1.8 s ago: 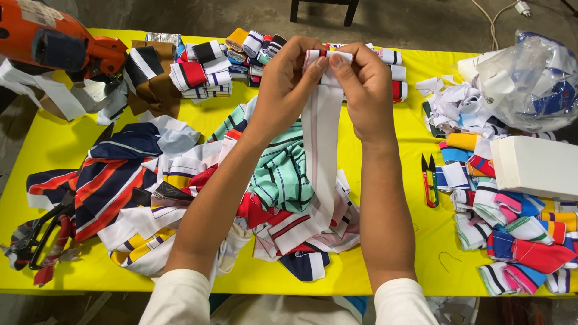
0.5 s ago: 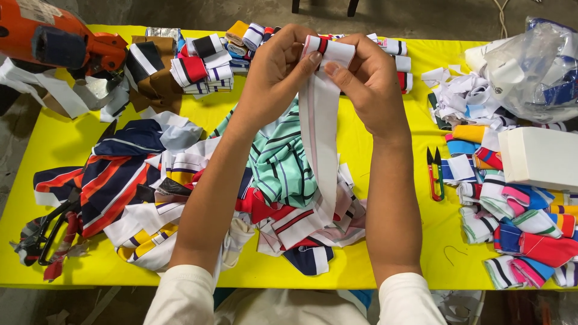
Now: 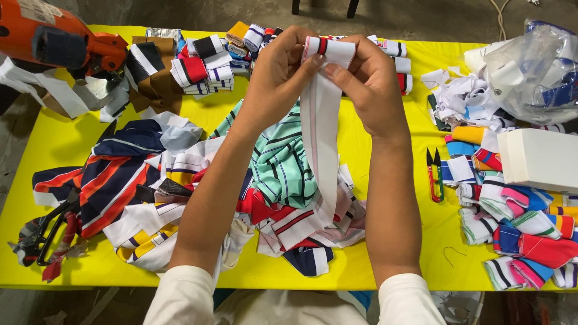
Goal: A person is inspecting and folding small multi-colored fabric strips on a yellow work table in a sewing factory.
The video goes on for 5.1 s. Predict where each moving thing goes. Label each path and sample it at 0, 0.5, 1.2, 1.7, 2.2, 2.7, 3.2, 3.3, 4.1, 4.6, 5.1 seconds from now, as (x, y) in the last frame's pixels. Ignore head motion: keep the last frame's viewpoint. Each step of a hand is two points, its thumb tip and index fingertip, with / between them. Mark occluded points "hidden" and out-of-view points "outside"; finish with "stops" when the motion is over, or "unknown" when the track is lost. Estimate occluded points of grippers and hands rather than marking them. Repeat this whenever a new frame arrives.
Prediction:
white fabric strip with red and black stripe: (322, 113) (332, 125) (327, 113) (320, 110) (319, 111) (316, 111) (252, 78) (218, 66) (282, 59) (329, 92) (322, 91)
left hand: (323, 57)/(321, 53) (324, 76)/(336, 71) (325, 56)/(326, 58) (317, 52)/(317, 51) (317, 49)/(321, 48) (321, 50)/(320, 44) outside outside (259, 27)/(259, 20) (338, 69)/(333, 62) (332, 66)/(328, 63)
right hand: (326, 66)/(328, 52) (362, 68)/(348, 61) (339, 54)/(348, 35) (329, 56)/(327, 48) (333, 54)/(327, 37) (330, 54)/(325, 56) (277, 130)/(272, 137) (286, 135)/(273, 140) (350, 76)/(344, 73) (337, 78)/(336, 73) (332, 79)/(332, 65)

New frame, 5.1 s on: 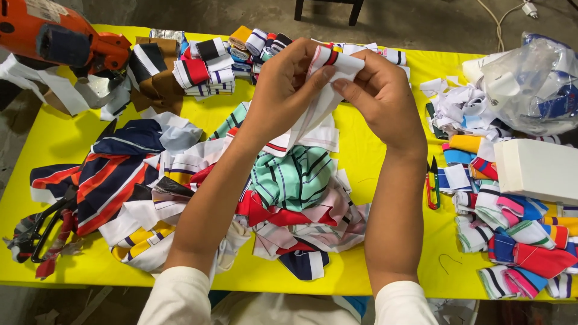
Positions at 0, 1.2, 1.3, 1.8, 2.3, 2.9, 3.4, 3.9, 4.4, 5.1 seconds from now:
white fabric strip with red and black stripe: (323, 95) (321, 97) (321, 95) (329, 80) (319, 86) (268, 72) (331, 97) (367, 78) (375, 85) (317, 136)
left hand: (333, 71)/(329, 68) (308, 52)/(329, 58) (319, 58)/(331, 49) (322, 60)/(324, 59) (310, 57)/(314, 50) (242, 17)/(248, 2) (328, 72)/(335, 58) (348, 115)/(340, 114) (293, 121)/(276, 123) (316, 107)/(317, 94)
right hand: (333, 84)/(333, 70) (350, 72)/(345, 69) (351, 70)/(345, 66) (360, 55)/(370, 1) (316, 70)/(319, 43) (285, 122)/(281, 110) (337, 74)/(337, 59) (411, 43)/(417, 39) (475, 48)/(482, 44) (326, 91)/(322, 80)

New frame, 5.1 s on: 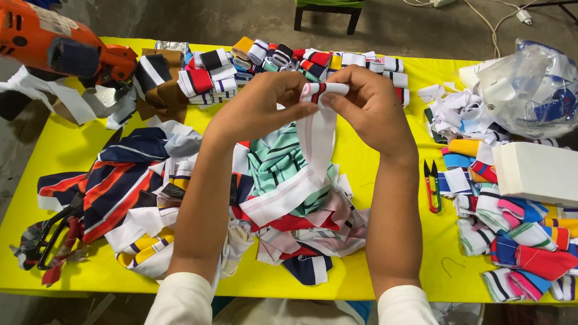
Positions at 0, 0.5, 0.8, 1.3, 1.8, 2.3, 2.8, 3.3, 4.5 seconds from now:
white fabric strip with red and black stripe: (318, 140) (323, 127) (325, 131) (327, 132) (301, 124) (247, 72) (246, 73) (315, 109) (362, 76)
left hand: (316, 112)/(317, 99) (319, 84)/(312, 84) (318, 85)/(323, 75) (329, 81)/(329, 70) (301, 52)/(299, 51) (180, 18)/(187, 17) (164, 21)/(171, 23) (324, 81)/(323, 75) (236, 92)/(235, 68)
right hand: (326, 96)/(322, 86) (329, 84)/(334, 69) (336, 88)/(338, 78) (335, 82)/(343, 77) (294, 96)/(291, 88) (307, 126)/(302, 129) (394, 93)/(393, 88) (329, 80)/(327, 73) (477, 53)/(473, 56)

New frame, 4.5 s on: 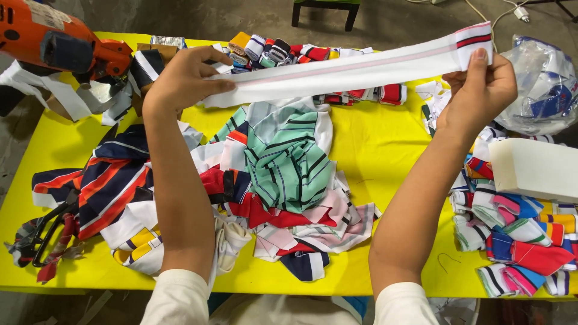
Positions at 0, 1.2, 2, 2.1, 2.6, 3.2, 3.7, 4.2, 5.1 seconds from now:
white fabric strip with red and black stripe: (361, 72) (315, 90) (319, 97) (316, 101) (314, 82) (311, 87) (318, 89) (317, 99) (315, 94)
left hand: (234, 88)/(233, 64) (323, 76)/(317, 65) (319, 74)/(320, 56) (324, 78)/(324, 66) (314, 61)/(309, 57) (313, 63)/(309, 58) (317, 75)/(316, 60) (296, 69)/(317, 65) (316, 65)/(313, 58)
right hand: (477, 49)/(473, 52) (326, 80)/(325, 66) (343, 74)/(337, 71) (334, 78)/(335, 70) (325, 71)/(329, 56) (320, 82)/(324, 31) (328, 75)/(329, 60) (352, 71)/(341, 70) (320, 79)/(319, 68)

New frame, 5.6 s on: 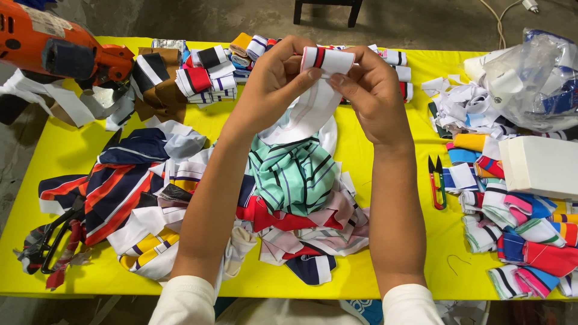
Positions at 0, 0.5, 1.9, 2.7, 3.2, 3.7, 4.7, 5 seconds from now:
white fabric strip with red and black stripe: (321, 90) (321, 106) (317, 93) (323, 89) (326, 97) (328, 68) (275, 77) (237, 73)
left hand: (318, 72)/(319, 64) (315, 90)/(332, 75) (313, 55)/(308, 60) (320, 70)/(319, 59) (307, 67)/(321, 63) (315, 59)/(312, 53) (251, 27)/(251, 22) (178, 16)/(179, 8)
right hand: (330, 79)/(333, 63) (339, 76)/(339, 72) (322, 69)/(317, 67) (335, 66)/(337, 54) (354, 69)/(347, 65) (330, 76)/(362, 15) (268, 107)/(266, 111) (262, 137)/(266, 141)

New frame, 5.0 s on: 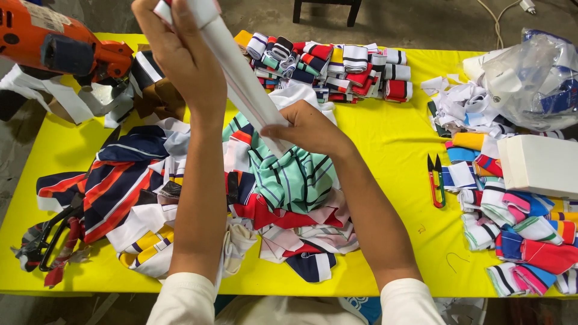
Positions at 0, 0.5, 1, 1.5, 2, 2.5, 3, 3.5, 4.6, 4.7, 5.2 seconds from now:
white fabric strip with red and black stripe: (237, 68) (302, 76) (321, 93) (324, 85) (324, 85) (316, 92) (316, 92) (313, 91) (307, 83) stops
left hand: (178, 8)/(180, 0) (302, 50)/(297, 42) (332, 71)/(328, 57) (330, 72)/(327, 59) (318, 74)/(328, 64) (312, 73)/(324, 55) (316, 66)/(321, 53) (315, 66)/(315, 51) (309, 58)/(310, 52) (312, 59)/(314, 53) (309, 67)/(312, 53)
right hand: (262, 132)/(265, 136) (333, 76)/(327, 49) (330, 75)/(332, 74) (332, 77)/(332, 65) (333, 73)/(335, 62) (332, 79)/(332, 61) (341, 73)/(326, 58) (328, 62)/(320, 58) (316, 60)/(311, 59) (320, 59)/(314, 56) (312, 68)/(311, 52)

